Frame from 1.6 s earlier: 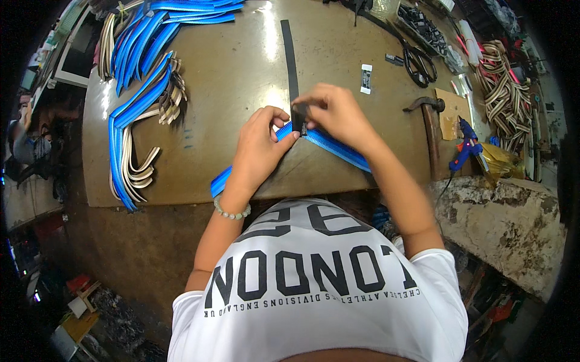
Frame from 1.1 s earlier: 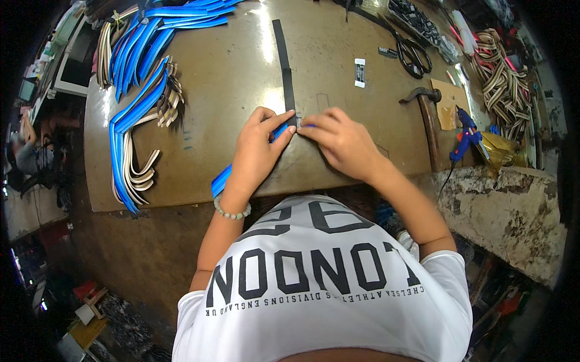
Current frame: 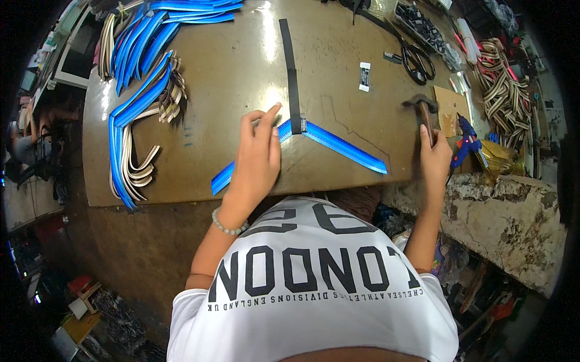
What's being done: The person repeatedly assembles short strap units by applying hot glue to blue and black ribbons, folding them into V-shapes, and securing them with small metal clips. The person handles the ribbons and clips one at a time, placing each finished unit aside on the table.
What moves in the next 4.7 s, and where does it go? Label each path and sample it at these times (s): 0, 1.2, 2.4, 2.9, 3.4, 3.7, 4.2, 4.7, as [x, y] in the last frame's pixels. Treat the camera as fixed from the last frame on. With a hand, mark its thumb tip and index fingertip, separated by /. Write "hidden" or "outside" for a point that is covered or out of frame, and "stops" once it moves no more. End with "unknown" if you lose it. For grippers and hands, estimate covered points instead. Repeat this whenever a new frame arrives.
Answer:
blue V-shaped strap: [298, 126] [285, 102] [309, 127] [309, 128] [305, 128] [307, 125] [307, 126] [310, 119]
black ribbon: [294, 97] [302, 82] [313, 140] [317, 155] stops
claw hammer: [426, 119] [434, 134] stops
blue hot glue gun: [468, 141] [468, 141] [468, 141] [468, 141] [477, 130] [360, 115] [352, 131] [471, 145]
left hand: [276, 132]/[277, 109] [277, 117]/[292, 125] [294, 128]/[293, 120] [295, 130]/[303, 114] [289, 152]/[297, 134] [288, 153]/[299, 133] [287, 153]/[298, 133] [284, 149]/[290, 134]
right hand: [423, 122]/[427, 129] [301, 118]/[295, 118] [316, 150]/[304, 138] [345, 202]/[339, 190] [461, 124]/[467, 129] [353, 127]/[364, 106] [343, 141]/[355, 121] [466, 141]/[467, 151]

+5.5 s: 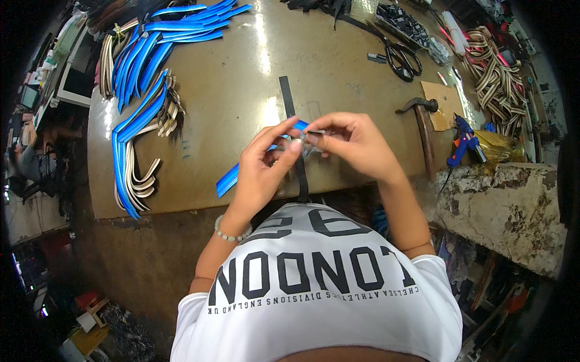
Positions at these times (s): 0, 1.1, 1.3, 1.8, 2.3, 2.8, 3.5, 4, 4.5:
black ribbon: [301, 168] [301, 168] [301, 168] [301, 168] [301, 168] [301, 168] [301, 168] [301, 168] [294, 129]
white and black label: [305, 137] [308, 134] [308, 143] [310, 150] [308, 142] [300, 143] [290, 127] [292, 125] [289, 121]
left hand: [295, 146]/[294, 128] [292, 144]/[294, 130] [295, 140]/[294, 132] [283, 132]/[301, 142] [303, 147]/[298, 135] [293, 148]/[290, 146] [285, 132]/[277, 128] [285, 133]/[283, 128] [290, 132]/[284, 127]
right hand: [317, 137]/[309, 130] [314, 139]/[305, 135] [312, 143]/[299, 141] [320, 152]/[314, 143] [313, 149]/[305, 142] [309, 142]/[306, 144] [293, 125]/[304, 123] [304, 136]/[305, 124] [298, 109]/[289, 107]

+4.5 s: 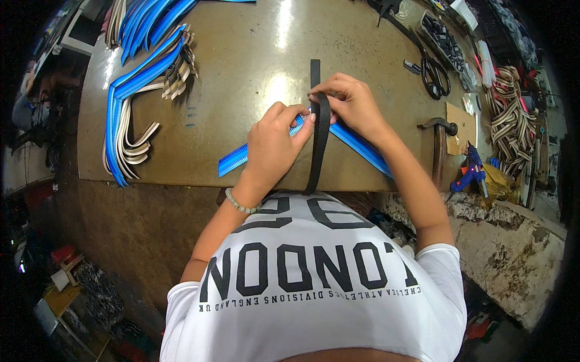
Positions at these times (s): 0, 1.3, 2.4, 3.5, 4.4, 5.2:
blue V-shaped strap: [315, 116] [309, 113] outside hidden hidden hidden
black ribbon: [323, 122] [314, 77] hidden hidden hidden hidden
claw hammer: [440, 150] [331, 127] [437, 142] [434, 149] stops
blue hot glue gun: [472, 169] [472, 169] [472, 169] [472, 169] [474, 162] [356, 112]
black ribbon: hidden hidden hidden [316, 79] [311, 106] [309, 104]
left hand: [310, 120]/[304, 113] [283, 105]/[282, 88] outside [305, 174]/[289, 175] [298, 168]/[305, 139] [298, 172]/[306, 142]
right hand: [323, 97]/[313, 92] [324, 134]/[336, 132] [432, 141]/[439, 146] [321, 14]/[327, 16] [468, 153]/[469, 156] [352, 124]/[356, 113]

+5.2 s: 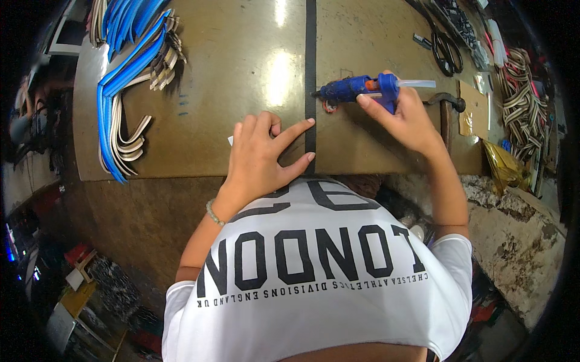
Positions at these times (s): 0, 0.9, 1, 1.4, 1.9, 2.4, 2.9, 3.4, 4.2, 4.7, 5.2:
blue hot glue gun: [364, 90] [489, 137] [489, 138] [489, 142] [489, 142] [489, 142] [489, 142] [471, 118] [401, 82] [369, 87] [494, 144]
blue V-shaped strap: [103, 86] [105, 83] [105, 82] [79, 62] [325, 62] [311, 84] stops
left hand: [303, 155]/[310, 123] [109, 91]/[95, 96] [109, 89]/[96, 95] [81, 75]/[77, 78] [301, 73]/[288, 66] [299, 86]/[285, 84] [295, 98]/[302, 91] [295, 96]/[300, 89] [293, 97]/[293, 87] [295, 96]/[294, 85] [291, 97]/[289, 87]
right hand: [360, 103]/[364, 90] [475, 143]/[479, 164] [476, 146]/[478, 165] [486, 135]/[487, 124] [346, 77]/[346, 69] [328, 92]/[327, 82] [374, 102]/[379, 90] [477, 122]/[488, 124] [402, 95]/[409, 75] [360, 99]/[374, 83] [490, 134]/[487, 142]

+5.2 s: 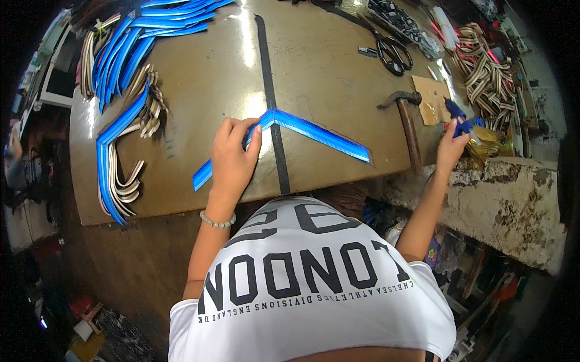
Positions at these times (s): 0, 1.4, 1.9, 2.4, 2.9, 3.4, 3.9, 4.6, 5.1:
claw hammer: [407, 123] [407, 123] [407, 123] [407, 123] [407, 123] [407, 123] [407, 123] [407, 123] [382, 103]
black ribbon: [270, 100] [270, 100] [270, 100] [270, 100] [270, 100] [270, 112] [270, 96] [267, 92] [266, 91]
blue V-shaped strap: [272, 115] [273, 117] [274, 116] [273, 118] [273, 125] stops
small black folded tag: hidden [289, 139] [267, 115] [267, 121] [269, 126] [271, 129] [269, 128] stops
small black folded tag: hidden [292, 141] [357, 39] stops
left hand: [259, 130]/[256, 122] [284, 157]/[283, 144] [266, 119]/[262, 117] [263, 118]/[257, 120] [266, 128]/[256, 121] [266, 132]/[263, 123] [267, 132]/[263, 125] [260, 130]/[262, 120] [252, 143]/[250, 141]
right hand: [454, 114]/[455, 124] [305, 138]/[299, 134] [363, 64]/[371, 47] [299, 137]/[299, 124] [299, 182]/[289, 166] [289, 139]/[282, 131] [279, 118]/[279, 113] [291, 151]/[281, 130] [368, 114]/[369, 121]

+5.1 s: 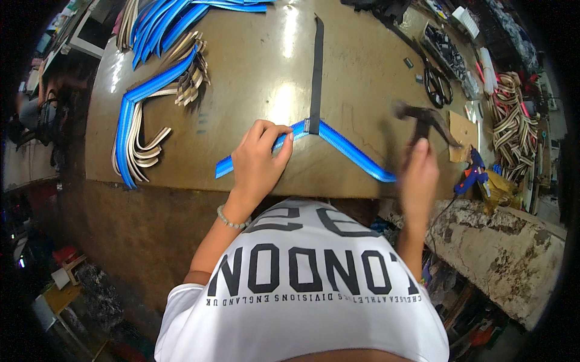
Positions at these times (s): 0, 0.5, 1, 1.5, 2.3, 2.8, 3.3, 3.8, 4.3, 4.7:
claw hammer: [421, 132] [343, 134] [430, 134] [430, 140] stops
blue hot glue gun: [474, 171] [474, 171] [474, 171] [474, 171] [474, 171] [474, 171] [474, 171] [474, 171] [477, 162] [371, 113]
black ribbon: [316, 91] [316, 91] [333, 78] [338, 77] [294, 90] [314, 104] [317, 142] [311, 161] [315, 151] [315, 151]
blue V-shaped strap: [314, 126] [313, 125] [373, 94] [337, 128] [319, 126] [315, 128] [316, 121] stops
left hand: [288, 138]/[286, 134] [298, 138]/[292, 127] [350, 123]/[349, 118] [332, 120]/[324, 111] [307, 119]/[293, 102] [305, 120]/[298, 99] [306, 120]/[313, 105] [306, 126]/[318, 117] [300, 133]/[300, 122] [302, 137]/[301, 127]
right hand: [405, 138]/[403, 144] [347, 145]/[355, 145] [402, 116]/[389, 111] [341, 132]/[350, 136] [301, 112]/[302, 90] [320, 140]/[325, 128] [333, 188]/[322, 178] [326, 231]/[307, 224] [466, 155]/[474, 164] [362, 126]/[376, 109]

